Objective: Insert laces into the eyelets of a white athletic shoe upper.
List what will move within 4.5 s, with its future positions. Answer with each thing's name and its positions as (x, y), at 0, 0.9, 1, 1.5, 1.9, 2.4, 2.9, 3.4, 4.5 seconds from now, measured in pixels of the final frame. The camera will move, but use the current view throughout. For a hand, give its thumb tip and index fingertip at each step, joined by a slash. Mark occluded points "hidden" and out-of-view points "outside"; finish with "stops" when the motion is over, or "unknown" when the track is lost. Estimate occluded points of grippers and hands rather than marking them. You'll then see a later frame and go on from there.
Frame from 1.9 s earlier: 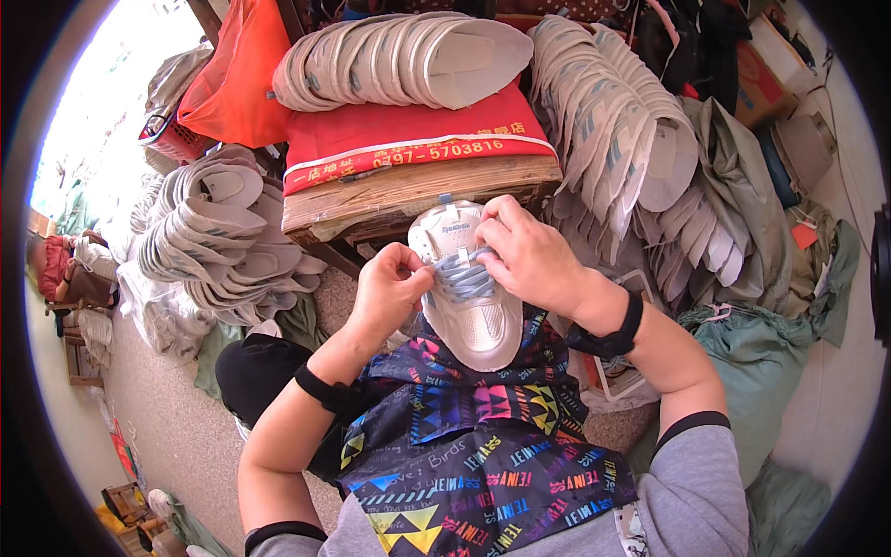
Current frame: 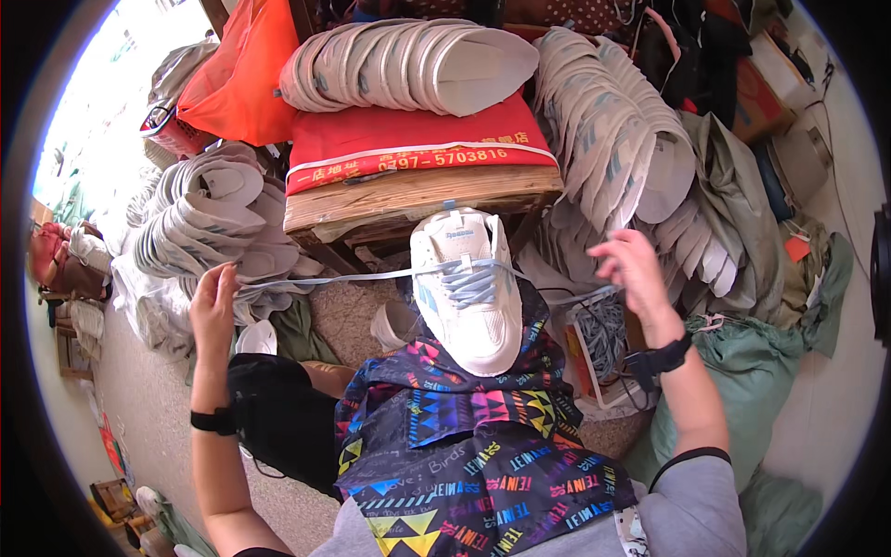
left hand: (226, 277)/(233, 274) (421, 264)/(427, 280) (425, 269)/(430, 286) (428, 264)/(423, 253) (414, 269)/(421, 251) (429, 271)/(422, 261) (449, 197)/(456, 198) (481, 233)/(497, 231) (194, 238)/(209, 230)
right hand: (612, 241)/(609, 231) (501, 253)/(495, 232) (506, 256)/(492, 234) (505, 246)/(496, 235) (498, 254)/(492, 242) (472, 255)/(485, 251) (478, 212)/(472, 214) (455, 219)/(430, 216) (674, 142)/(673, 131)

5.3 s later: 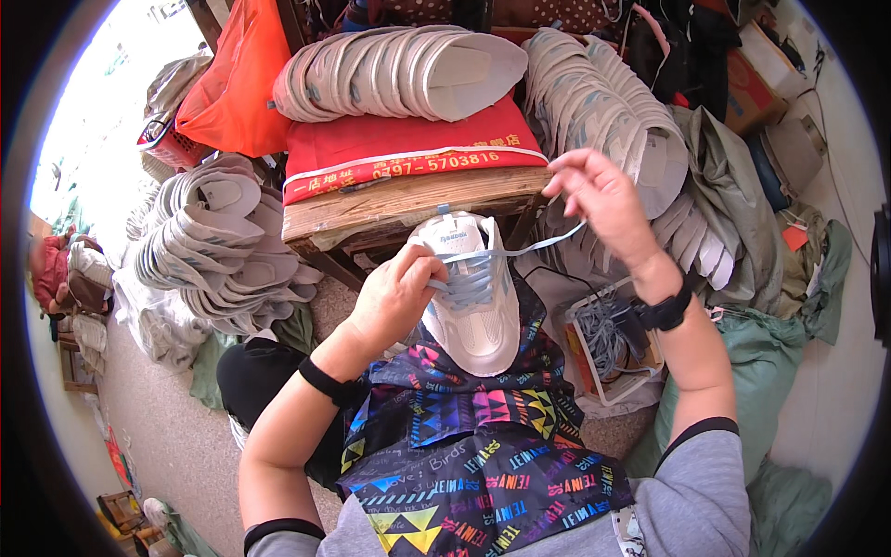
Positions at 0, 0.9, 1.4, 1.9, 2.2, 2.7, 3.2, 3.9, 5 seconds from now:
left hand: (429, 285)/(439, 275) (396, 258)/(401, 261) (407, 263)/(413, 274) (423, 272)/(413, 277) (416, 271)/(423, 247) (434, 264)/(424, 259) (429, 167)/(442, 175) (379, 264)/(384, 254) (408, 256)/(414, 235)
right hand: (565, 172)/(552, 170) (499, 236)/(502, 241) (502, 251)/(508, 248) (505, 251)/(498, 242) (496, 252)/(483, 238) (471, 232)/(473, 235) (465, 165)/(461, 166) (512, 237)/(512, 244) (495, 245)/(485, 224)

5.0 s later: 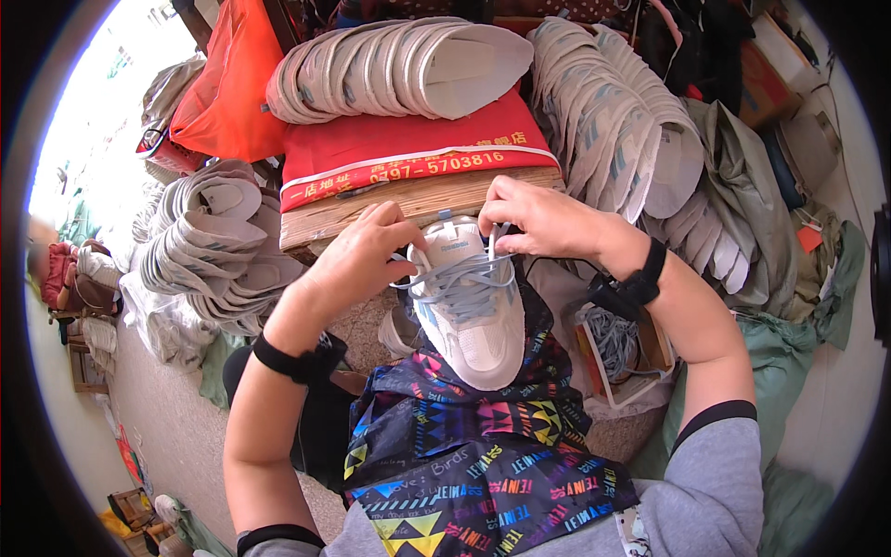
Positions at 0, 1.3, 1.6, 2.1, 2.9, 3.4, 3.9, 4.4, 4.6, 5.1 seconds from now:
white athletic shoe upper: (469, 304) (448, 297) (448, 297) (448, 297) hidden hidden hidden hidden hidden hidden
white athletic shoe upper: (398, 331) (413, 334) (418, 334) (348, 391) (471, 293) (479, 304) (463, 293) (456, 298) (459, 294) (477, 299)
light blue shoelace: hidden hidden hidden hidden hidden hidden hidden hidden (616, 332) (594, 282)
left hand: (411, 264)/(417, 242) (396, 361)/(414, 344) (400, 355)/(400, 344) (323, 387)/(310, 361) (445, 250)/(406, 200) (456, 263)/(441, 224) (441, 251)/(427, 222) (431, 257)/(415, 227) (431, 253)/(415, 224) (498, 314)/(491, 238)
right hand: (502, 252)/(492, 230) (559, 274)/(554, 277) (540, 261)/(536, 263) (379, 402)/(356, 363) (508, 245)/(511, 239) (484, 256)/(490, 219) (600, 328)/(601, 328) (603, 339)/(601, 330) (613, 341)/(610, 338) (602, 288)/(599, 287)

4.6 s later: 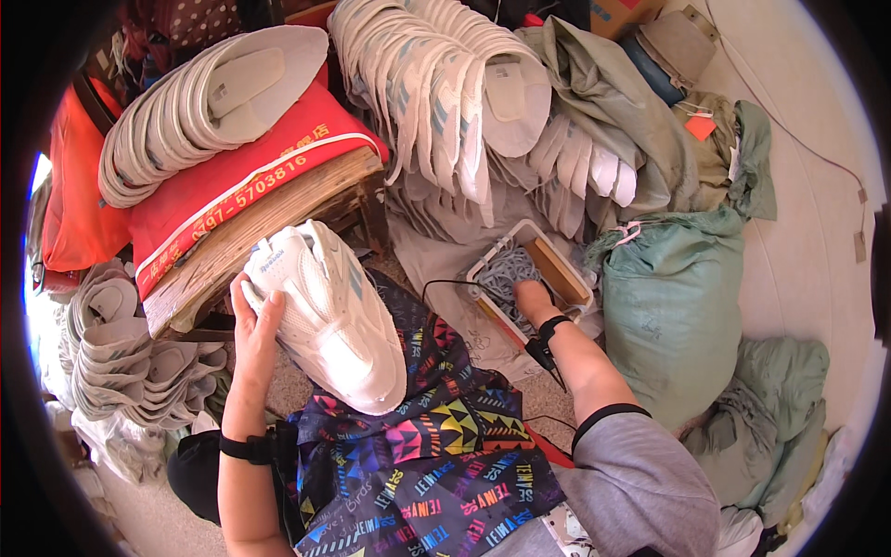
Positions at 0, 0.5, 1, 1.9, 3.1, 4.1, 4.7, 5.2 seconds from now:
light blue shoelace: (518, 284) (446, 256) (371, 274) (335, 318) (333, 315) (338, 294) (318, 312) (296, 334)
left hand: (271, 292)/(255, 266) (332, 339)/(293, 264) (246, 389)/(273, 401) (320, 349)/(320, 327) (327, 346)/(325, 323) (323, 345)/(311, 317) (316, 326)/(306, 307) (183, 442)/(186, 436)
right hand: (518, 294)/(514, 291) (456, 259)/(455, 259) (516, 167)/(516, 169) (353, 314)/(361, 304) (340, 309)/(351, 296) (339, 301)/(352, 281) (327, 315)/(332, 300) (405, 285)/(408, 275)

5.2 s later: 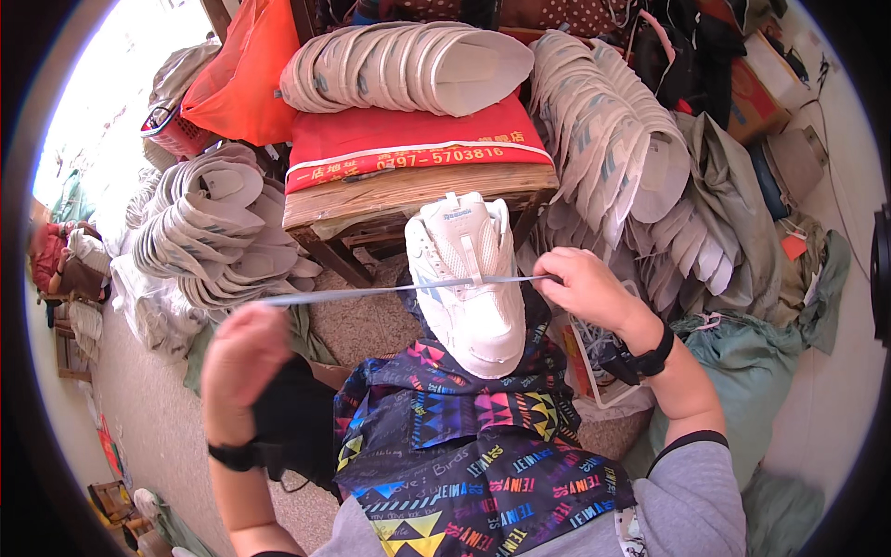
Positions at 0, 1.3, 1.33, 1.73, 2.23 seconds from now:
light blue shoelace: (445, 283) (457, 292) (457, 293) (477, 285) (477, 284)
left hand: (267, 327)/(273, 324) (290, 285)/(297, 274) (333, 277)/(340, 270) (444, 296)/(443, 303) (451, 303)/(450, 314)
right hand: (544, 284)/(547, 278) (603, 264)/(600, 250) (587, 257)/(582, 243) (511, 280)/(513, 279) (508, 281)/(509, 292)

